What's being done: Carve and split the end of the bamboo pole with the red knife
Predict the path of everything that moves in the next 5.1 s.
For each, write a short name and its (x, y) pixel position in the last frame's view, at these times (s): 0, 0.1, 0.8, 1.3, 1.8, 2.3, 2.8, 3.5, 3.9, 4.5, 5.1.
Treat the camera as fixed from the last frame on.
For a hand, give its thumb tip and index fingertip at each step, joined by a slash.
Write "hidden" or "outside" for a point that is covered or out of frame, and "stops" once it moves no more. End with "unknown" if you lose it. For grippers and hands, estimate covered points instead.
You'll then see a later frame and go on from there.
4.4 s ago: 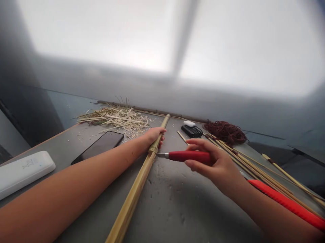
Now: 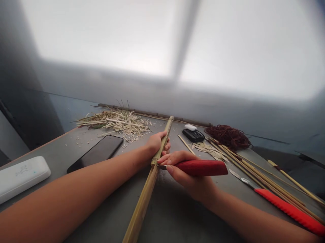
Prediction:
thick yellow-green bamboo pole: (151, 178) (151, 177) (151, 178) (156, 179) (155, 180) (153, 180) (158, 182) (157, 181) (155, 180) (158, 182) (160, 182)
carving knife with dark red wooden handle: (197, 168) (198, 170) (199, 173) (199, 174) (202, 175) (195, 171) (204, 171) (204, 178) (202, 174) (205, 180) (205, 173)
left hand: (165, 133)/(168, 139) (166, 133)/(168, 139) (166, 133)/(168, 139) (167, 134)/(170, 140) (168, 134)/(171, 141) (165, 133)/(168, 139) (170, 136)/(173, 143) (169, 135)/(172, 142) (167, 134)/(171, 141) (170, 136)/(175, 142) (174, 138)/(175, 143)
right hand: (166, 168)/(167, 168) (166, 169)/(167, 169) (166, 171)/(168, 173) (166, 173)/(168, 173) (167, 172)/(169, 175) (164, 169)/(166, 171) (170, 171)/(171, 173) (167, 172)/(169, 176) (168, 171)/(170, 174) (166, 172)/(169, 176) (170, 174)/(168, 175)

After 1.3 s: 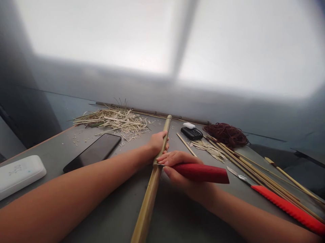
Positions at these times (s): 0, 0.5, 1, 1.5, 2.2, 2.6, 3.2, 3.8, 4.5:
carving knife with dark red wooden handle: (197, 172) (199, 173) (193, 169) (202, 169) (201, 176) (200, 172) (203, 178) (202, 171) (202, 171)
left hand: (165, 133)/(168, 138) (166, 133)/(169, 140) (163, 131)/(166, 138) (169, 134)/(172, 141) (168, 133)/(171, 141) (166, 132)/(169, 139) (168, 134)/(173, 140) (172, 137)/(174, 142) (166, 135)/(168, 142)

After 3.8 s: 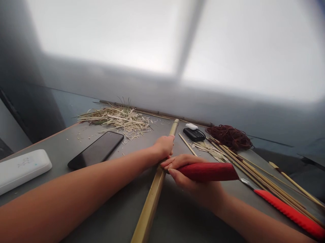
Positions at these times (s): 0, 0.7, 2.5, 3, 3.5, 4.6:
carving knife with dark red wooden handle: (204, 171) (204, 172) (202, 185) (206, 180) (203, 178) (201, 170)
right hand: (169, 172)/(167, 172) (168, 169)/(169, 171) (163, 175)/(166, 179) (168, 175)/(169, 180) (165, 176)/(166, 177) (168, 170)/(168, 172)

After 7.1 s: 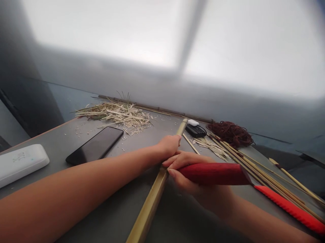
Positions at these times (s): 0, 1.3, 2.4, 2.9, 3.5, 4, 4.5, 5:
thick yellow-green bamboo pole: (160, 181) (157, 178) (157, 177) (156, 177) (155, 178) (156, 179) (157, 180) (151, 177)
carving knife with dark red wooden handle: (209, 173) (210, 179) (210, 184) (208, 180) (211, 184) (209, 173) (207, 179) (207, 182)
left hand: (179, 137)/(178, 144) (173, 131)/(176, 139) (171, 130)/(175, 137) unknown

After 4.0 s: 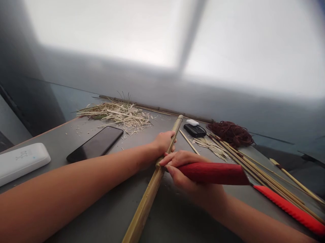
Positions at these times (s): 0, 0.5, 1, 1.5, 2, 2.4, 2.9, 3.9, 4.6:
carving knife with dark red wooden handle: (208, 173) (206, 178) (206, 181) (209, 207) (211, 194) (214, 190) (211, 184) (209, 198) (195, 218)
right hand: (168, 168)/(168, 173) (166, 168)/(167, 175) (166, 175)/(169, 173) (173, 190)/(164, 189) (175, 179)/(170, 181) (180, 180)/(174, 186) (175, 173)/(172, 179) (171, 177)/(167, 182) (168, 191)/(163, 193)

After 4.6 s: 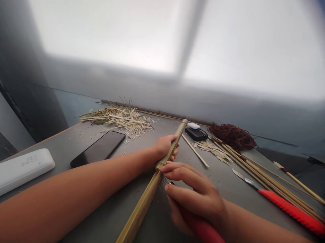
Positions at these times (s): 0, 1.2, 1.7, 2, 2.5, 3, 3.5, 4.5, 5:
carving knife with dark red wooden handle: (197, 223) (211, 195) (205, 189) (209, 185) (210, 190) (211, 189) (207, 184) (209, 188) (210, 194)
right hand: (170, 196)/(165, 198) (177, 182)/(171, 185) (170, 179)/(166, 182) (176, 177)/(172, 179) (173, 178)/(171, 183) (173, 177)/(170, 182) (173, 175)/(169, 177) (172, 177)/(169, 179) (172, 179)/(172, 187)

